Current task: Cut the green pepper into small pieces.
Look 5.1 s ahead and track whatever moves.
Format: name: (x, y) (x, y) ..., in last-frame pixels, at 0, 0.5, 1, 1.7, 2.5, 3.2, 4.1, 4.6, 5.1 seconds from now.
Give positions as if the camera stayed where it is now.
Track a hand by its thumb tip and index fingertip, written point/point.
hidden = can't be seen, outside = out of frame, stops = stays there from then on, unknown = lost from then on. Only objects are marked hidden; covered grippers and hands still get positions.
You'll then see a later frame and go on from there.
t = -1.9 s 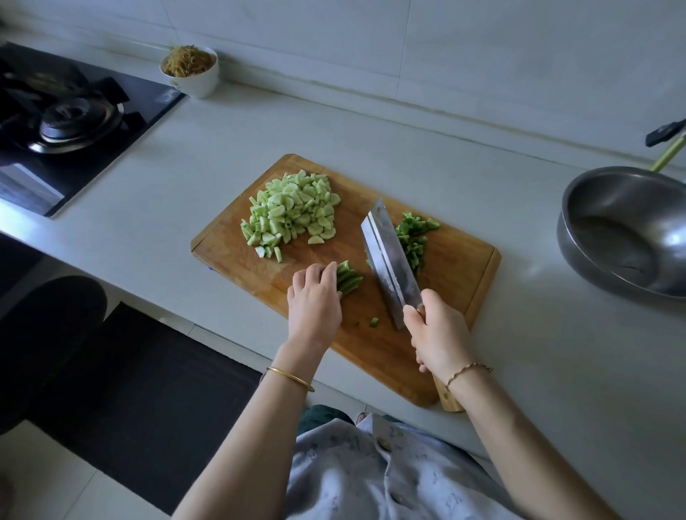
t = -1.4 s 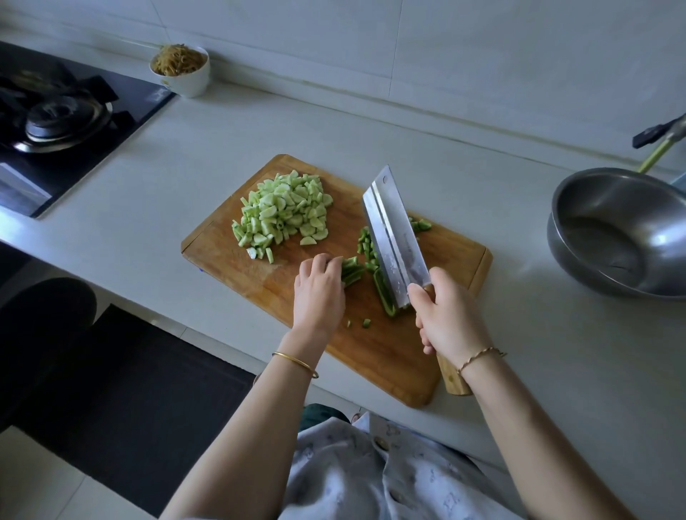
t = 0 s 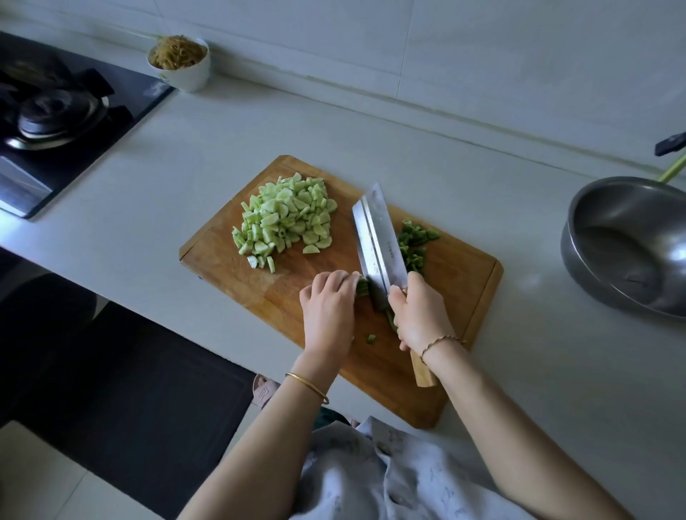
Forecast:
left hand: (347, 299)/(353, 279) (349, 286)/(350, 280) (350, 294)/(353, 285) (346, 291)/(348, 288) (351, 285)/(355, 273) stops

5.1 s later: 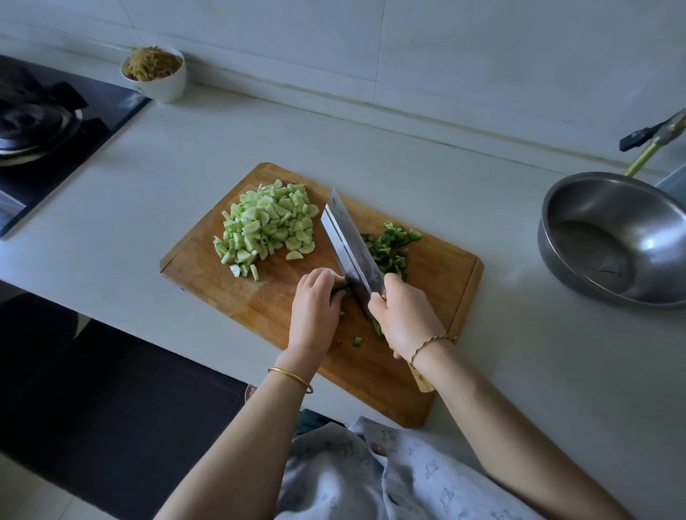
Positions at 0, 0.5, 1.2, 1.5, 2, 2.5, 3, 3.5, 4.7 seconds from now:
right hand: (374, 287)/(377, 294) (375, 281)/(377, 294) (366, 290)/(369, 290) (369, 288)/(370, 296) (379, 282)/(384, 298) (378, 290)/(387, 307) (366, 292)/(370, 302) (373, 281)/(377, 296) (367, 296)/(371, 297)

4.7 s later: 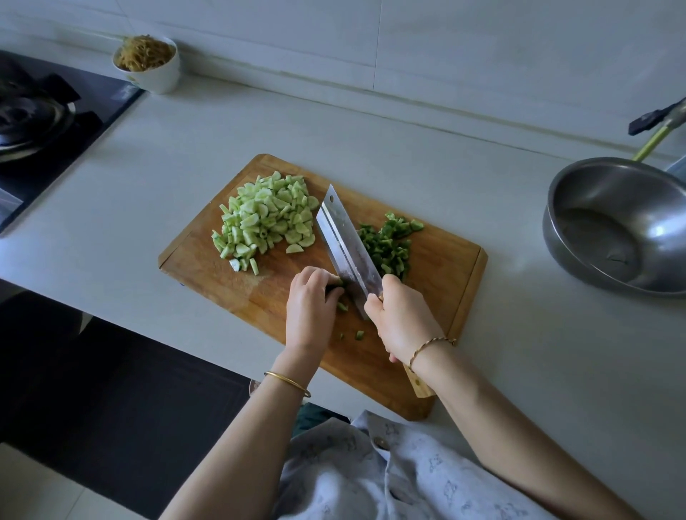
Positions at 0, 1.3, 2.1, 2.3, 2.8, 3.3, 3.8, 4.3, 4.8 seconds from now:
cleaver with wooden handle: (352, 255) (353, 251) (350, 254) (347, 257) (342, 255) (362, 242) (353, 255) (343, 253) (391, 210)
bunch of green pepper strips: (333, 286) (336, 288) (334, 287) (333, 286) (335, 288) (338, 283) (334, 286) (332, 286) (342, 273)
left hand: (337, 288)/(336, 287) (341, 295)/(336, 276) (335, 294)/(332, 284) (334, 293)/(330, 285) (333, 294)/(334, 287) (335, 291)/(338, 273) (334, 288)/(333, 286) (333, 288)/(331, 288) (333, 280)/(335, 259)
right hand: (369, 288)/(373, 290) (372, 288)/(379, 300) (370, 291)/(377, 304) (370, 292)/(378, 307) (361, 294)/(367, 302) (376, 275)/(377, 290) (371, 291)/(374, 305) (359, 288)/(363, 295) (408, 246)/(411, 258)

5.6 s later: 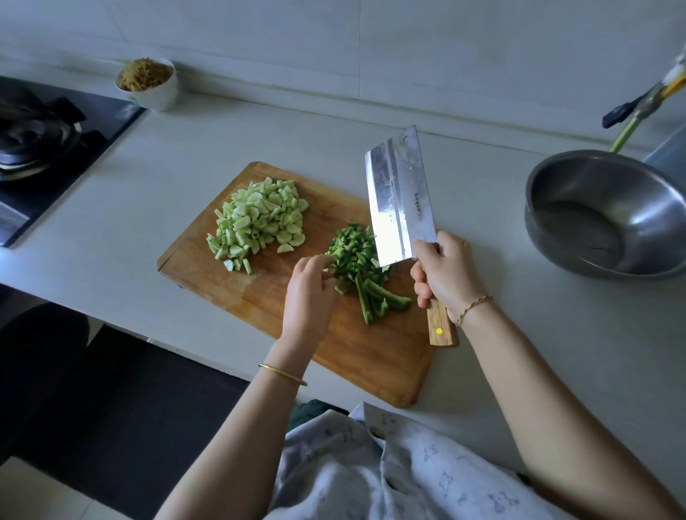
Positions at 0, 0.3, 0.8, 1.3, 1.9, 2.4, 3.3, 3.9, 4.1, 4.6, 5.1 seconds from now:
cleaver with wooden handle: (401, 208) (404, 210) (411, 214) (400, 217) (338, 257) (343, 241) (328, 240) (323, 231) (331, 227) (316, 231) (325, 234)
leftover long green pepper strips: (376, 298) (384, 300) (382, 308) (364, 303) (302, 287) (316, 279) (323, 276) (324, 281) (323, 276) stops
left hand: (329, 278)/(331, 258) (370, 279)/(346, 286) (375, 300)/(352, 284) (350, 293)/(343, 279) (300, 273)/(280, 258) (303, 294)/(305, 280) (296, 286)/(307, 275) (297, 288)/(307, 281) (298, 281)/(307, 273) (298, 280)/(302, 271) (309, 285)/(305, 268)
right hand: (417, 243)/(429, 256) (420, 244)/(425, 257) (425, 251)/(431, 262) (416, 252)/(418, 264) (350, 289)/(352, 301) (357, 273)/(359, 277) (335, 275)/(340, 290) (329, 266)/(332, 279) (337, 265)/(335, 279) (321, 272)/(324, 285) (329, 271)/(332, 285)

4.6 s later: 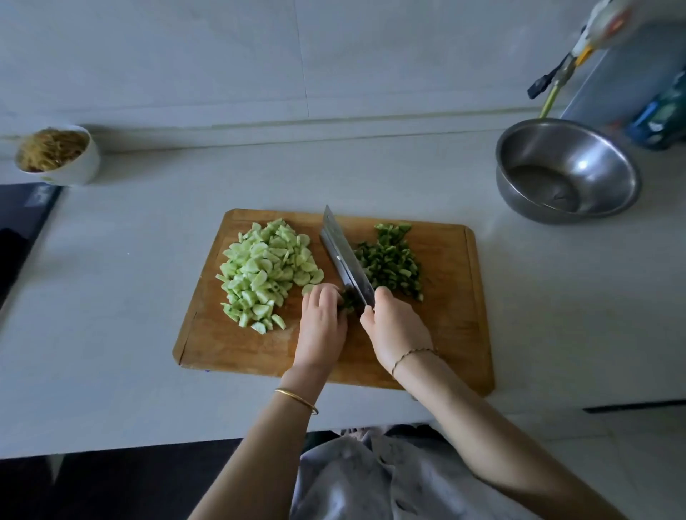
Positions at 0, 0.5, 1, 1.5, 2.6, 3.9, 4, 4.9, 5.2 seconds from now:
cleaver with wooden handle: (348, 263) (361, 263) (348, 262) (357, 267) (356, 274) (350, 272) (355, 276) (361, 276) (353, 276)
left hand: (332, 316)/(336, 306) (347, 317)/(338, 301) (336, 317)/(337, 310) (345, 316)/(336, 297) (345, 319)/(342, 306) (349, 310)/(345, 303) stops
right hand: (368, 301)/(376, 313) (379, 298)/(386, 309) (370, 300)/(378, 312) (379, 299)/(386, 309) (380, 305)/(387, 317) (379, 306)/(385, 315) (383, 305)/(389, 313) (388, 310)/(393, 317) (377, 312)/(384, 321)

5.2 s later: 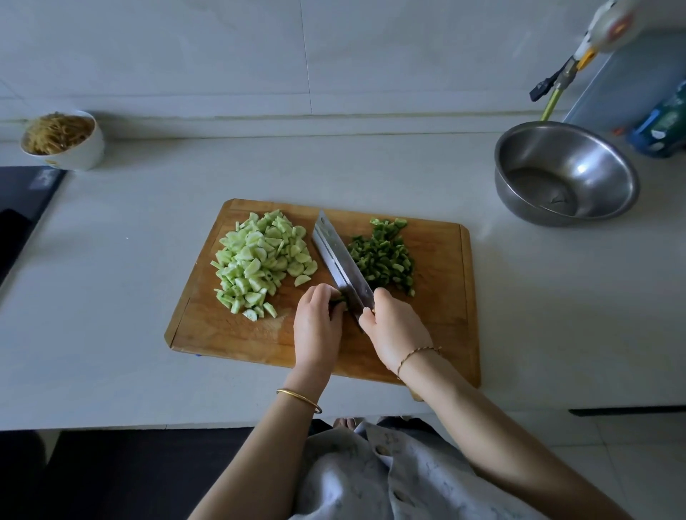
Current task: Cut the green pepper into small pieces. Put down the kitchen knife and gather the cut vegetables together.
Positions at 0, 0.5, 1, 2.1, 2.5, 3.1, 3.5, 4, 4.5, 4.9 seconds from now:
cleaver with wooden handle: (344, 268) (360, 257) (345, 265) (398, 231) (409, 223) (428, 205) (447, 204) (397, 230) (397, 225) (396, 172)
left hand: (336, 303)/(337, 302) (337, 302)/(336, 298) (336, 301)/(338, 302) (347, 266)/(360, 265) (366, 254)/(383, 255) (373, 250)/(370, 229) (365, 268)/(376, 243) (355, 217)/(351, 196) (379, 226)/(376, 230) (359, 230)/(362, 222)
right hand: (367, 304)/(373, 314) (378, 293)/(385, 306) (367, 297)/(375, 308) (406, 263)/(407, 272) (421, 255)/(420, 265) (437, 245)/(441, 254) (450, 236)/(452, 246) (433, 281)/(447, 259) (440, 273)/(451, 251) (416, 196)/(426, 187)

